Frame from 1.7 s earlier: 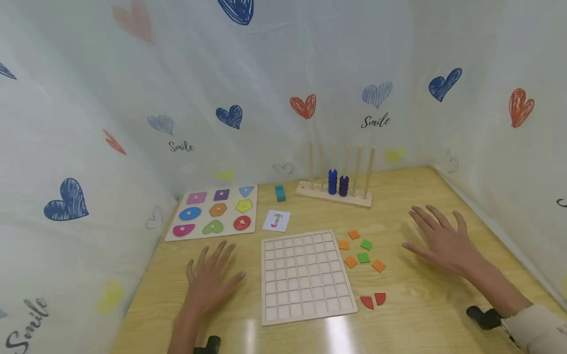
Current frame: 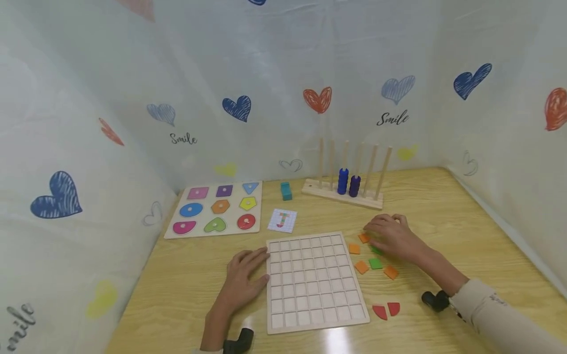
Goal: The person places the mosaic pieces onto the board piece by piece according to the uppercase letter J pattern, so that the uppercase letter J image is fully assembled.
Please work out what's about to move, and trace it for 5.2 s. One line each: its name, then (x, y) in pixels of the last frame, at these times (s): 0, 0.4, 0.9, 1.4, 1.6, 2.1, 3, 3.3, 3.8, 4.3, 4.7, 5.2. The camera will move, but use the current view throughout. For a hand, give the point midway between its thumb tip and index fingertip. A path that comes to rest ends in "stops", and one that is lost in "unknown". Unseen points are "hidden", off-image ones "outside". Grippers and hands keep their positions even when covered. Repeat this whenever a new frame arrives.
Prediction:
orange square tile: (364, 238) (363, 238) (362, 237) (355, 236) (351, 236) (340, 239) (315, 247) (309, 250) (300, 253) stops
right hand: (366, 239) (364, 242) (363, 241) (356, 240) (352, 241) (339, 244) (313, 251) (306, 255) (298, 256) (293, 257) (293, 257) (298, 255)

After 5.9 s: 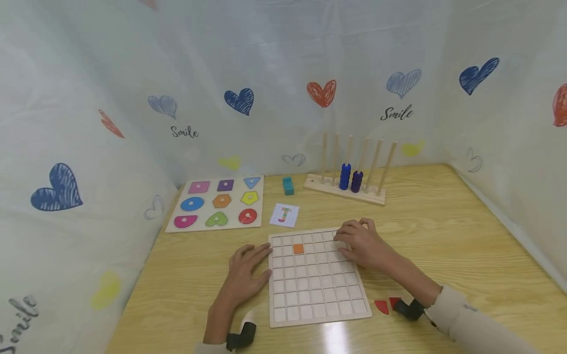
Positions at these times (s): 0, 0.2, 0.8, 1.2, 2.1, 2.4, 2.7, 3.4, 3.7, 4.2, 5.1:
orange square tile: (355, 244) (355, 244) (356, 244) (356, 244) (354, 240) (351, 239) (349, 239) (339, 239) (337, 239) (330, 243) (319, 246)
right hand: (336, 247) (343, 248) (357, 247) (358, 248) (357, 246) (353, 245) (350, 245) (341, 244) (337, 245) (330, 248) (319, 249)

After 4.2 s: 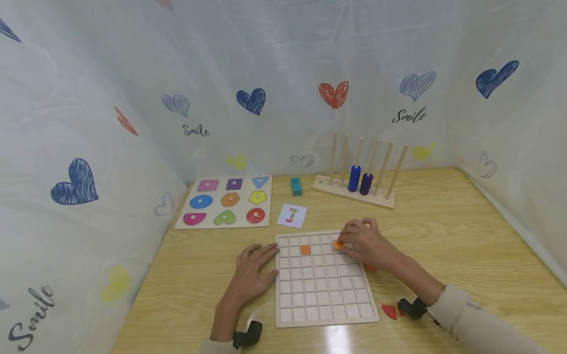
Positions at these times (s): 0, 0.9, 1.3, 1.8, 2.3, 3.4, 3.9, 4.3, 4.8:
orange square tile: (338, 245) (327, 248) stops
right hand: (338, 250) (327, 251) (326, 251) (326, 252) (338, 249) (372, 251) (382, 251) stops

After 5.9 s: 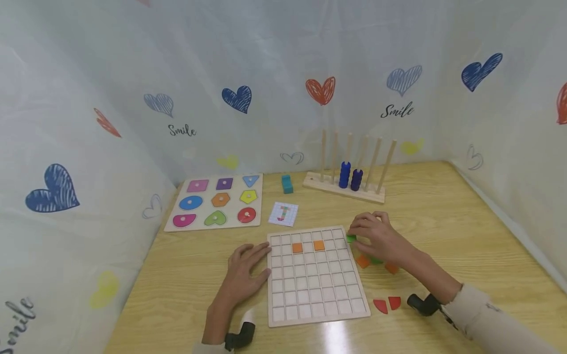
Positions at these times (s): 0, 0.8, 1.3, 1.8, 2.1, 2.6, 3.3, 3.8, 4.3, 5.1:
green square tile: (351, 238) (335, 240) (329, 241) (319, 242) (314, 243) (309, 246) stops
right hand: (349, 242) (333, 244) (327, 245) (316, 247) (311, 248) (306, 249) (304, 251) (320, 250) (344, 250) (364, 262)

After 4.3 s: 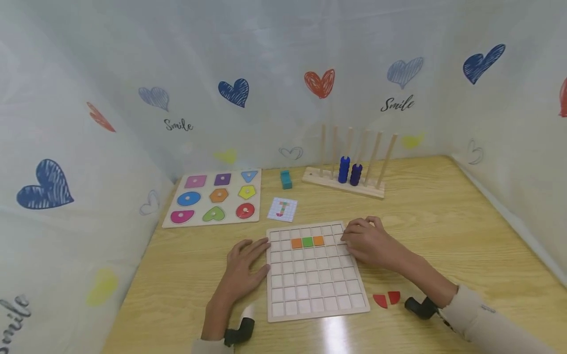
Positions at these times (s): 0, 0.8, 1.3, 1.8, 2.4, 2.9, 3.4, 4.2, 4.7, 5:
orange square tile: hidden (362, 257) (363, 257) (362, 257) (363, 255) (355, 251) (347, 249) (330, 249) (318, 251) (313, 253)
right hand: (344, 246) (364, 257) (364, 259) (363, 259) (363, 258) (357, 255) (348, 252) (330, 252) (316, 254) (312, 256)

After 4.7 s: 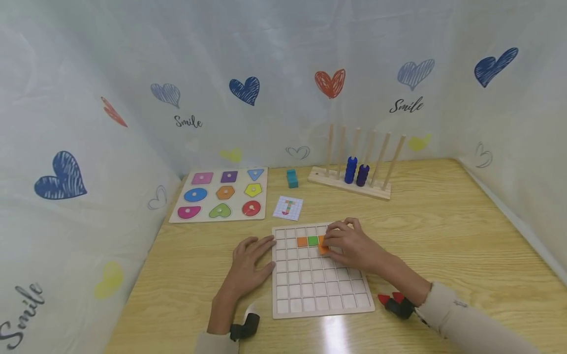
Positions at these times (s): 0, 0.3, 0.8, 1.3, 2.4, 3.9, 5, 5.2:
green square tile: (383, 254) (383, 254) (383, 254) (383, 254) hidden (384, 253) (372, 251) (369, 250)
right hand: (322, 253) (318, 255) (314, 256) (313, 256) (351, 255) (379, 258) (369, 255) (367, 254)

